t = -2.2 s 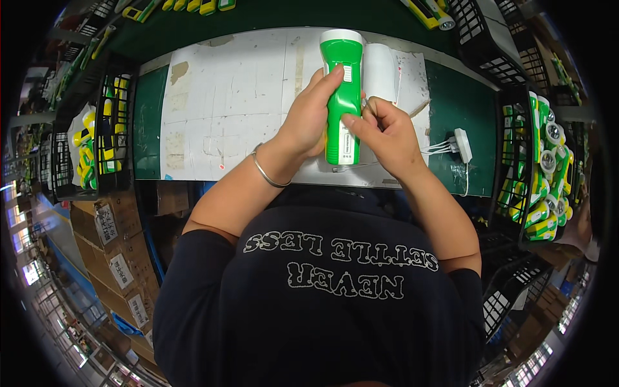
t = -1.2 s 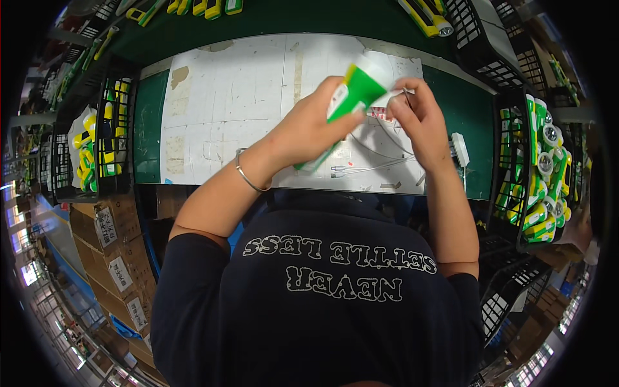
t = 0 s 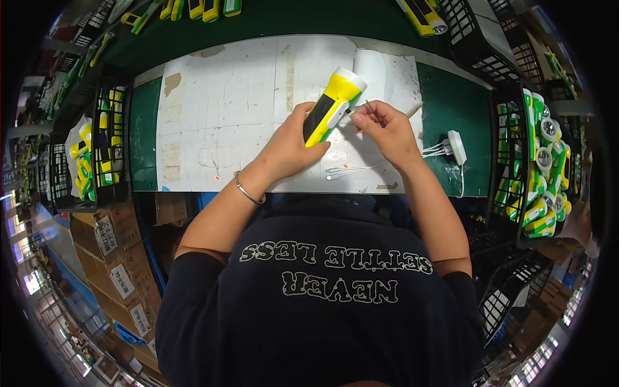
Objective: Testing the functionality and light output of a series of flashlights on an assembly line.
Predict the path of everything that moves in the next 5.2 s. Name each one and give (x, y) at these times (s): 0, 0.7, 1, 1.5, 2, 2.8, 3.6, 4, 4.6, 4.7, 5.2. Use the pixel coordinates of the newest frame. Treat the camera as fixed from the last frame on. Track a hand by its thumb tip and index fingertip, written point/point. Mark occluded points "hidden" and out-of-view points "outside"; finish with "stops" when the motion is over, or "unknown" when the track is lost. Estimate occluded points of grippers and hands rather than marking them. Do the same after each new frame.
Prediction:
green and yellow flashlight: (329, 111) (340, 115) (293, 81) (247, 77) (271, 84) (88, 141) hidden hidden hidden hidden hidden
green and yellow flashlight: (415, 15) (415, 15) (415, 15) (415, 15) (415, 15) (395, 8) (352, 86) (345, 102) (339, 108) (324, 99) (327, 112)
white charging cable: (395, 143) (391, 158) (395, 152) (382, 149) (383, 144) (394, 140) stops
left hand: (326, 146)/(314, 110) (328, 144)/(326, 107) (297, 97)/(291, 82) (227, 84)/(275, 84) (278, 113)/(263, 74) (96, 148)/(92, 148) (344, 62)/(363, 73) (339, 75)/(356, 86) (321, 73)/(351, 91) (303, 64)/(341, 84) (337, 94)/(340, 90)
right hand: (354, 119)/(354, 119) (360, 118)/(362, 118) (358, 132)/(362, 135) (355, 135)/(358, 131) (358, 129)/(360, 124) (400, 43)/(413, 34) (355, 134)/(354, 126) (392, 136)/(380, 138) (349, 162)/(361, 161) (342, 199)/(360, 193) (362, 116)/(384, 136)

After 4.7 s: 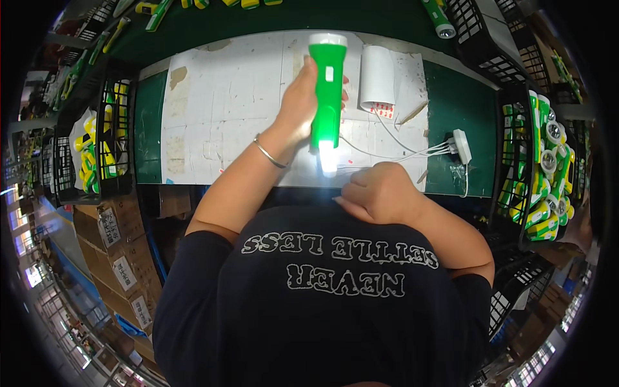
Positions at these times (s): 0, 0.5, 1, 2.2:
green and yellow flashlight: (328, 95) (331, 108) (343, 117) (341, 105)
left hand: (308, 60)/(345, 80) (341, 90)/(344, 86) (308, 139)/(316, 108) (335, 135)/(328, 93)
right hand: (346, 194)/(363, 189) (366, 113)/(388, 133) (384, 134)/(382, 90) (365, 116)/(362, 114)

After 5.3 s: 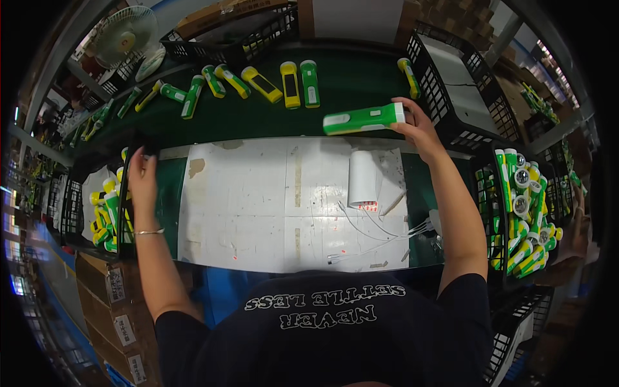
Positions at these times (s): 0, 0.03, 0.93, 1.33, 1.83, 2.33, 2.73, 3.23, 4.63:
green and yellow flashlight: (365, 119) (358, 130) (330, 206) (331, 205) (328, 211) (329, 212) (329, 226) (315, 233) (340, 215)
white charging cable: (380, 226) (380, 226) (382, 230) (377, 233) (375, 230) (377, 235) stops
left hand: (152, 159)/(143, 149) (175, 156)/(173, 146) (323, 179)/(338, 196) (325, 179)/(339, 189) (325, 186)/(336, 184) (333, 197)/(336, 185) (330, 234)/(334, 202) (312, 251)/(314, 220) (338, 232)/(333, 199)
right hand: (393, 126)/(391, 104) (391, 133)/(386, 108) (367, 227)/(365, 214) (363, 225)/(360, 227) (337, 261)/(344, 258) (342, 223)/(365, 229) (357, 229)/(356, 198) (346, 233)/(346, 199) (355, 217)/(355, 225)

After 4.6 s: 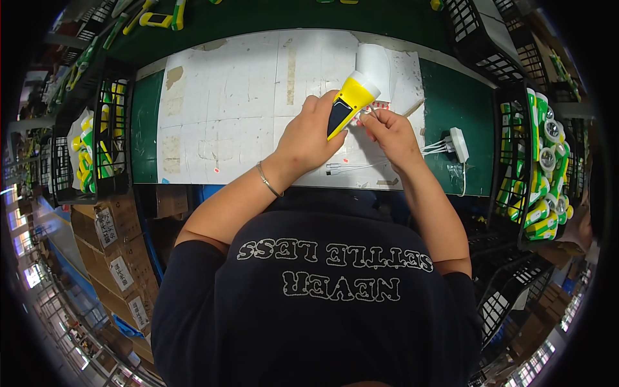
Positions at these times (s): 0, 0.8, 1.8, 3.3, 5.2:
green and yellow flashlight: (343, 111) (288, 91) (337, 133) (397, 101) hidden
green and yellow flashlight: (437, 5) (437, 5) (437, 5) (437, 5) outside
left hand: (341, 135)/(335, 95) (279, 74)/(338, 87) (258, 134)/(314, 107) (349, 132)/(346, 74) unknown
right hand: (362, 119)/(361, 129) (356, 136)/(359, 141) (403, 99)/(371, 102) (488, 105)/(454, 71) (427, 20)/(432, 11)

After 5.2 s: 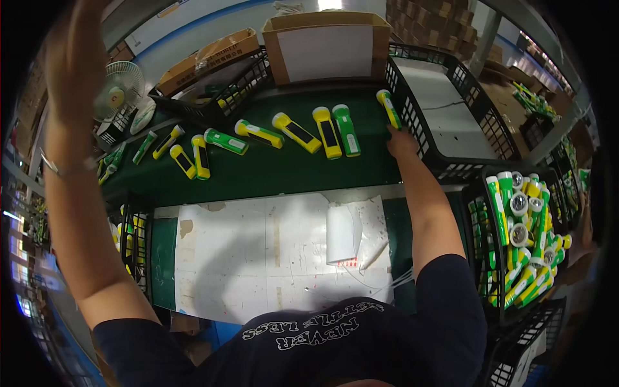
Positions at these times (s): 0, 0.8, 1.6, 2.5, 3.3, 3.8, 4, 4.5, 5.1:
green and yellow flashlight: (391, 110) (306, 232) (308, 264) (320, 295) (324, 294) (327, 290) (320, 281) (308, 275) (283, 261)
left hand: (143, 7)/outside (294, 208)/(319, 213) (304, 236)/(324, 249) (327, 245)/(336, 239) (340, 251)/(347, 240) (333, 253)/(346, 249) (322, 258)/(333, 259) (304, 251)/(320, 251) (259, 236)/(302, 245)
right hand: (394, 144)/(398, 131) (357, 274)/(339, 259) (340, 285)/(332, 288) (313, 323)/(312, 329) (310, 322)/(313, 326) (314, 316)/(312, 318) (318, 304)/(312, 315) (324, 290)/(332, 291) (313, 324)/(305, 320)

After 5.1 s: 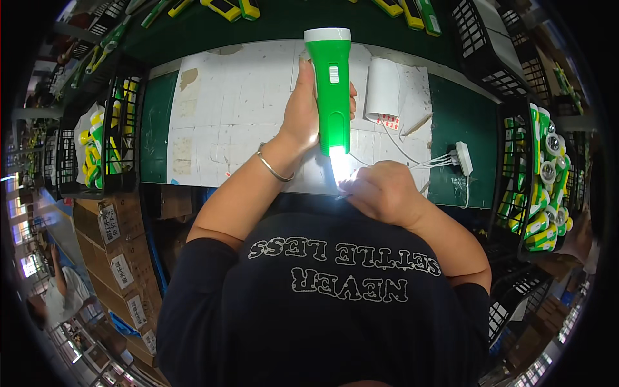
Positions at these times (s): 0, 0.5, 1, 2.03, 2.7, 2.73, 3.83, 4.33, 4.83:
green and yellow flashlight: (332, 92) (340, 113) (358, 121) (345, 111) (357, 111) (356, 110) (350, 80) (362, 103) (388, 128)
white charging cable: (399, 148) (404, 149) (406, 157) (404, 154) (405, 153) (405, 153) (399, 161) (399, 161) hidden
left hand: (298, 61)/(350, 83) (350, 95)/(353, 89) (310, 142)/(321, 117) (340, 146)/(334, 105) (347, 143)/(341, 100) (348, 142)/(340, 99) (355, 87)/(352, 89) (348, 84)/(364, 103) (384, 158)/(381, 112)
right hand: (349, 193)/(343, 184) (389, 104)/(395, 131) (400, 144)/(398, 94) (376, 123)/(370, 117) (378, 120)/(375, 121) (378, 120)/(375, 121) (357, 132)/(360, 107) (393, 121)/(362, 125) (361, 149)/(378, 112)

